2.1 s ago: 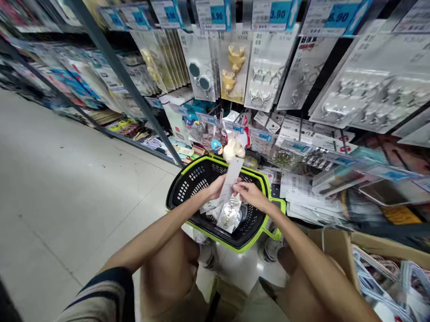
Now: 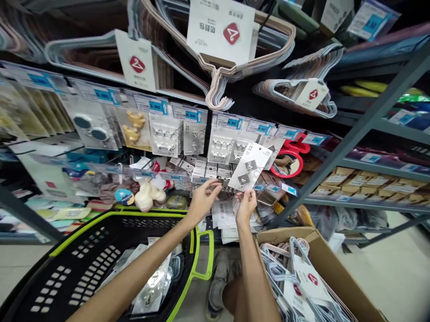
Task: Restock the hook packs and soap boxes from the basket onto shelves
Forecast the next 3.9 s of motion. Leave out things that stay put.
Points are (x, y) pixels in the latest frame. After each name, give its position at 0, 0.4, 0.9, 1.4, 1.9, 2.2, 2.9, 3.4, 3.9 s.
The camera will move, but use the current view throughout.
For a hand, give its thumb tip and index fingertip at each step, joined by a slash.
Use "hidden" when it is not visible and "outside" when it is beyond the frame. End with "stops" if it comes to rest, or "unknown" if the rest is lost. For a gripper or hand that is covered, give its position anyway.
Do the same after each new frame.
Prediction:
grey diamond hook pack: (250, 167) (272, 160) (277, 157) (281, 160) (273, 156) stops
left hand: (221, 187)/(219, 181) (255, 170)/(255, 170) (267, 166)/(262, 175) (272, 169)/(264, 179) (261, 165)/(258, 173) (260, 163)/(256, 171) (202, 199)/(200, 206) (194, 216)/(190, 226) (279, 137)/(278, 141)
right hand: (249, 188)/(245, 189) (271, 181)/(267, 181) (279, 175)/(276, 173) (284, 178)/(284, 177) (277, 175)/(277, 175) (272, 177)/(273, 173) (270, 177)/(268, 174) (301, 138)/(295, 145) (297, 140)/(294, 145)

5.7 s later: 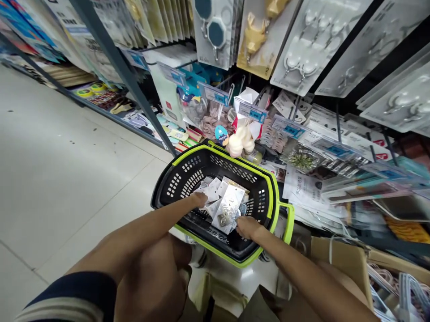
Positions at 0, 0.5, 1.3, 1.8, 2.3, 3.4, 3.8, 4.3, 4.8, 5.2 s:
white multi-hook pack: (210, 191) (210, 191) (213, 199) (254, 168) (249, 165) (255, 150) (253, 151) (267, 143) (357, 121) (285, 81)
left hand: (202, 205)/(204, 202) (208, 197)/(219, 192) (211, 184)/(213, 182) (230, 160)/(227, 153) (245, 173)/(243, 178) (247, 177)/(242, 175) (246, 178)/(243, 176) (265, 172)/(260, 161) (373, 153)/(354, 140) (306, 108)/(284, 95)
right hand: (239, 229)/(240, 228) (233, 229)/(233, 227) (236, 213)/(237, 193) (274, 179)/(267, 180) (267, 180)/(261, 174) (265, 182)/(262, 171) (265, 182)/(262, 172) (290, 179)/(284, 170) (402, 169)/(383, 152) (339, 114)/(331, 97)

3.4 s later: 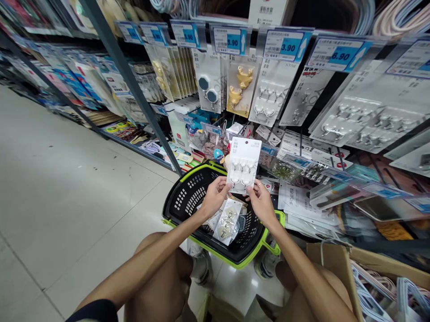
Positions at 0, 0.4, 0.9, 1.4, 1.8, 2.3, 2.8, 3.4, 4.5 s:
white multi-hook pack: (243, 165) (242, 166) (253, 159) (313, 140) (260, 118) (271, 112) (268, 110) (271, 100) (269, 95)
left hand: (234, 183)/(232, 183) (233, 184)/(232, 184) (245, 179)/(244, 172) (306, 161)/(300, 154) (260, 138)/(251, 130) (249, 131)/(247, 125) (249, 134)/(245, 120) (258, 129)/(252, 114) (249, 113)/(249, 117)
right hand: (247, 186)/(247, 180) (248, 187)/(247, 180) (263, 182)/(260, 177) (326, 170)/(322, 161) (280, 140)/(278, 130) (275, 130)/(276, 122) (275, 124)/(279, 116) (271, 120)/(271, 120) (279, 114)/(270, 119)

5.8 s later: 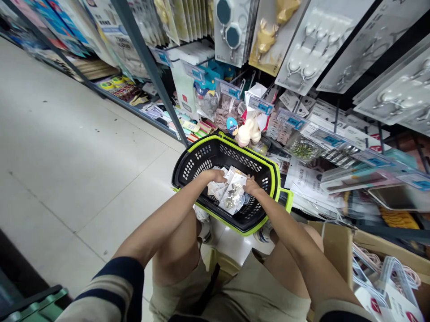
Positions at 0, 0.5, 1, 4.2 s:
black diamond hook pack: hidden hidden (226, 189) (209, 185)
left hand: (227, 181)/(223, 176) (228, 182)/(223, 179) (222, 178)/(221, 174) (225, 170)/(224, 169)

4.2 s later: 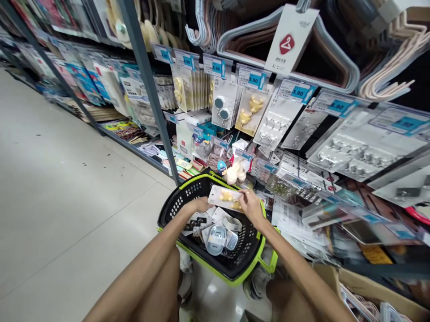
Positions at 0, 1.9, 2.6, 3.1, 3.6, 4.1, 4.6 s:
yellow deer hook pack: (227, 199) (211, 189) (209, 189) (206, 189) (220, 181) (229, 169) (233, 164)
right hand: (242, 197)/(238, 193) (225, 206)/(222, 203) (220, 206)/(219, 199) (218, 202)/(216, 199) (227, 197)/(227, 193) (232, 183)/(233, 181) (233, 177)/(235, 176)

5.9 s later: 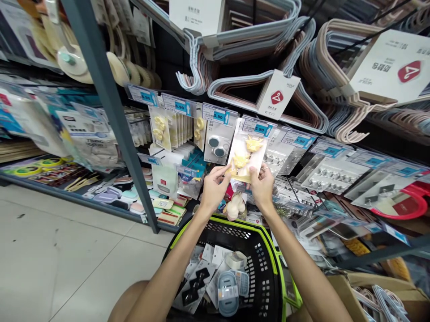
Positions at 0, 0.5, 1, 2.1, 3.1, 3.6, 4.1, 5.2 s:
left hand: (232, 173)/(233, 164) (227, 174)/(232, 168) (229, 173)/(232, 164) (232, 178)/(229, 166) (247, 130)/(244, 135) (215, 251)/(211, 245) (218, 260)/(216, 253) (210, 257)/(206, 249)
right hand: (251, 166)/(252, 166) (251, 169)/(252, 169) (252, 167)/(254, 161) (247, 166)/(245, 169) (270, 135)/(266, 142) (243, 244)/(241, 247) (237, 275)/(237, 272) (227, 292)/(226, 273)

